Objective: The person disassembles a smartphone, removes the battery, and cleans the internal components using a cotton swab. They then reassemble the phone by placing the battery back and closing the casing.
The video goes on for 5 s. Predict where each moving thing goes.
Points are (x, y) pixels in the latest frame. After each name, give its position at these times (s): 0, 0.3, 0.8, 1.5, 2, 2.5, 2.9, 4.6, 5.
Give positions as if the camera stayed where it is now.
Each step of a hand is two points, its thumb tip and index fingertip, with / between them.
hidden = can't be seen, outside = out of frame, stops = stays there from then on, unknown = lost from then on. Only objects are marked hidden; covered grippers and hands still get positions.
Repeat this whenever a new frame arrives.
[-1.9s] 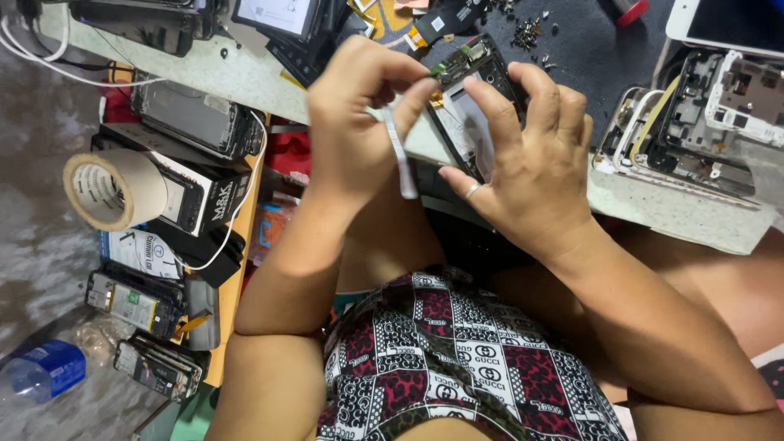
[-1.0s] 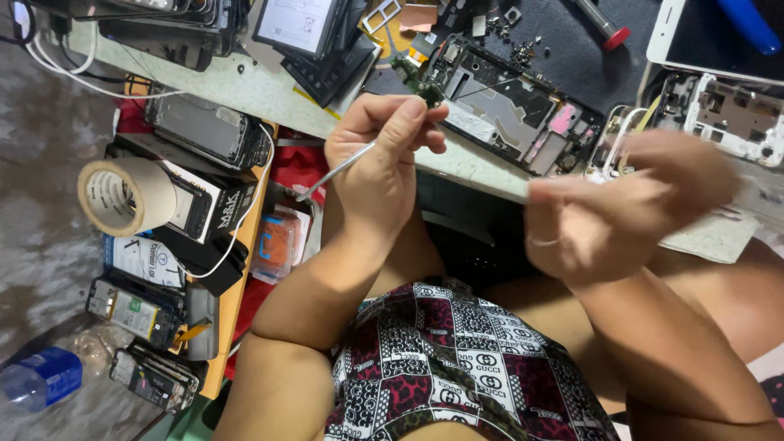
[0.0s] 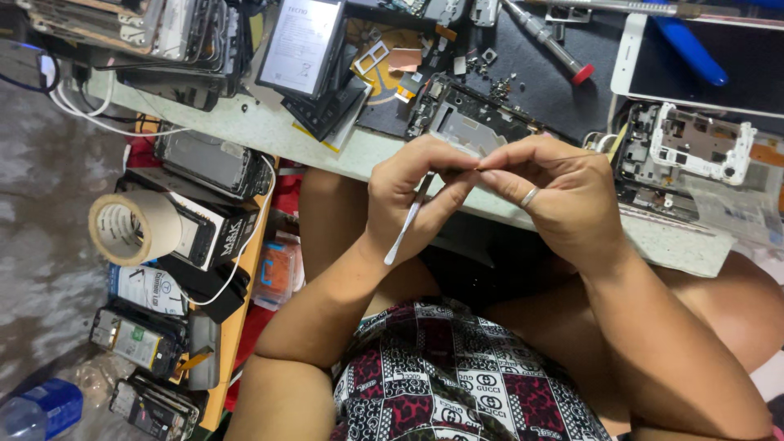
metal pry tool: (413, 211) (403, 205) (405, 206) (396, 222) (418, 197) (409, 199) (411, 197) (98, 154) (157, 71)
black stripped phone frame: (484, 129) (484, 129) (484, 129) (484, 129) (484, 129) (484, 129) (467, 130) hidden hidden
small green circuit board: (477, 170) (475, 172) (483, 158) (490, 158) hidden hidden hidden hidden hidden
left hand: (471, 177)/(467, 162) (471, 178)/(462, 165) (466, 174)/(456, 162) (460, 166)/(445, 147) (457, 134)/(446, 134) (446, 132)/(436, 135) (442, 132)/(432, 139) outside (115, 39)/(110, 31)
right hand: (490, 176)/(487, 163) (486, 185)/(488, 167) (496, 167)/(513, 155) (502, 161)/(509, 155) outside (593, 30)/outside (505, 191)/(519, 126) (467, 213)/(460, 191) (470, 199)/(465, 186)

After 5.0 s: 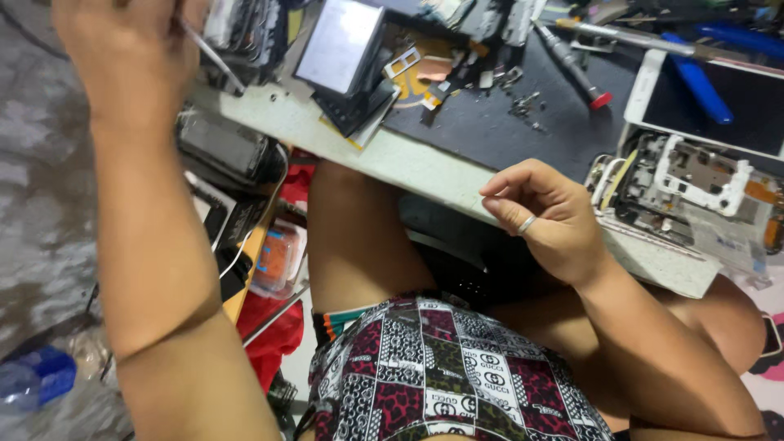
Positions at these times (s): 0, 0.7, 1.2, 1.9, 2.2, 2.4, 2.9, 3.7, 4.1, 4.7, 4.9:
metal pry tool: (208, 53) hidden hidden hidden hidden hidden (430, 213) (361, 167) (377, 130) (389, 128) (409, 146)
opened phone with white battery and green sticker: hidden hidden hidden (502, 131) (500, 143) (499, 147) (492, 165) (485, 147) (492, 145) (505, 147) (506, 143)
left hand: (173, 17)/(172, 9) (503, 29)/(507, 12) (494, 41)/(487, 18) (421, 117)/(502, 145) (422, 118)/(494, 146) (425, 119)/(494, 148) (454, 207)/(465, 161) (398, 138)/(424, 107) (417, 110)/(410, 88) (432, 125)/(434, 113) (459, 151)/(454, 140)
right hand: (493, 207)/(490, 193) (489, 202)/(488, 190) (496, 198)/(496, 187) (594, 145)/(573, 131) (568, 150)/(568, 128) (558, 152)/(561, 132) (595, 182)/(650, 108) (471, 180)/(483, 137) (476, 181)/(502, 125) (576, 172)/(582, 151) (545, 183)/(546, 171)

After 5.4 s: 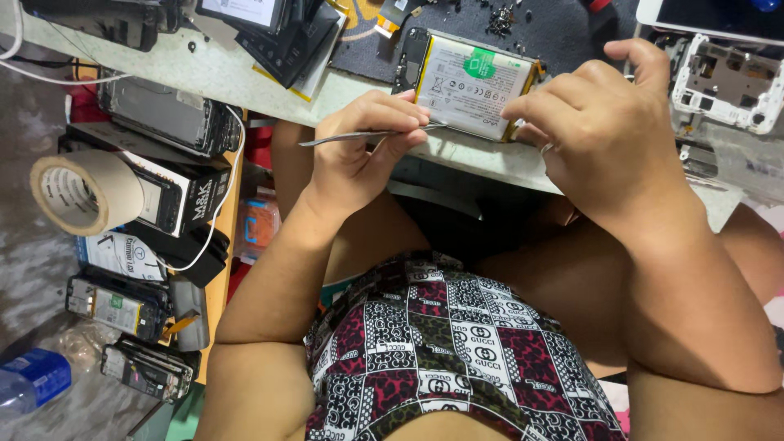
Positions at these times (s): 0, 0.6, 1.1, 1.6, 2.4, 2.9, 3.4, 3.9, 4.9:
metal pry tool: (371, 134) (400, 147) (416, 204) (387, 162) (432, 207) (384, 180) (386, 158) (400, 188) (398, 188)
left hand: (426, 132)/(413, 122) (444, 134)/(426, 131) (453, 165)/(427, 178) (441, 146)/(424, 141) (467, 169)/(440, 181) (428, 150)/(419, 150) (419, 142)/(406, 142) (429, 153)/(408, 166) (437, 158)/(420, 154)
right hand: (541, 124)/(519, 120) (475, 138)/(476, 59) (475, 143)/(482, 53) (476, 141)/(481, 53) (478, 140)/(483, 43) (475, 137)/(486, 58) (480, 136)/(486, 51) (479, 136)/(484, 51) (487, 142)/(493, 57)

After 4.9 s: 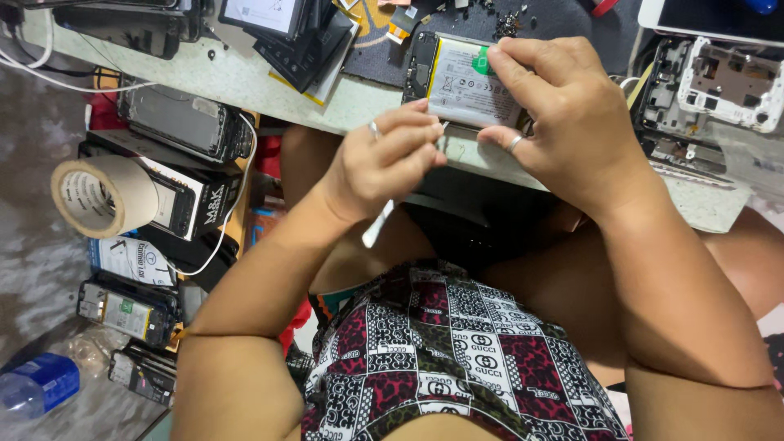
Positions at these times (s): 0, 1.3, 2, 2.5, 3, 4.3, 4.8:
metal pry tool: (403, 186) (445, 149) (444, 201) (474, 195) (472, 211) (417, 190) (412, 186)
left hand: (442, 157)/(425, 153) (475, 143)/(455, 137) (474, 171)/(459, 170) (493, 166)/(485, 165) (493, 186)/(487, 167) (415, 197)/(427, 173) (416, 188)/(423, 167)
right hand: (491, 140)/(496, 56) (502, 147)/(483, 49) (502, 141)/(485, 49) (502, 141)/(485, 54) (503, 137)/(487, 47) (501, 139)/(487, 43) (508, 140)/(495, 50)

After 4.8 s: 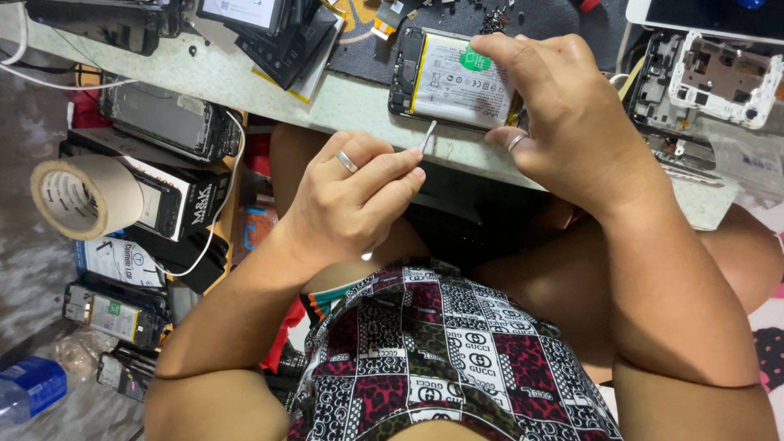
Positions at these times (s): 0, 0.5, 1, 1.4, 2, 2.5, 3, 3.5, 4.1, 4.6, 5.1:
metal pry tool: (403, 187) (404, 185) (411, 189) (408, 187) (413, 192) (415, 193) (421, 177) (377, 166) (369, 119) (371, 114) (394, 131)
opened phone with white battery and green sticker: (464, 81) (465, 82) (473, 82) (473, 82) (464, 83) (464, 81) (460, 76) (460, 77) (455, 75) (450, 71) (450, 69)
left hand: (407, 190)/(414, 169) (405, 189)/(417, 163) (424, 188)/(426, 189) (420, 181)/(415, 187) (403, 200)/(421, 179) (408, 199)/(423, 199) (418, 190)/(428, 191) (385, 164)/(400, 173) (332, 143)/(373, 107) (341, 140)/(375, 102) (375, 149)/(410, 118)
right hand: (500, 140)/(485, 49) (497, 141)/(481, 49) (502, 145)/(486, 51) (504, 147)/(483, 57) (492, 146)/(475, 53) (489, 142)/(478, 49) (477, 139)/(482, 48) (475, 135)/(485, 54) (452, 129)/(478, 52) stops

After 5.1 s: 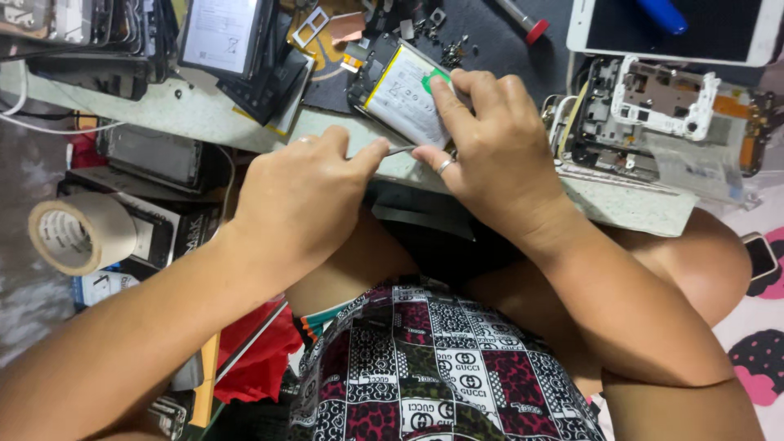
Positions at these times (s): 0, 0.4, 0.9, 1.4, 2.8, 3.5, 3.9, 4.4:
metal pry tool: (368, 158) (363, 177) (377, 182) (329, 160) (346, 154) (313, 152) (321, 159) (333, 152)
opened phone with white battery and green sticker: (416, 98) (417, 96) (408, 99) (409, 103) (409, 93) (420, 120) stops
left hand: (350, 177)/(382, 145) (362, 196)/(384, 153) (369, 205)/(388, 166) (318, 182)/(342, 143) (336, 176)/(359, 146) (289, 175)/(314, 146) (305, 175)/(326, 152) (322, 161)/(339, 147)
right hand: (424, 158)/(439, 81) (422, 155)/(437, 81) (422, 155)/(433, 90) (422, 154)/(432, 93) (408, 143)/(424, 96) (429, 163)/(427, 114) (397, 159)/(397, 97) (395, 156)/(396, 102)

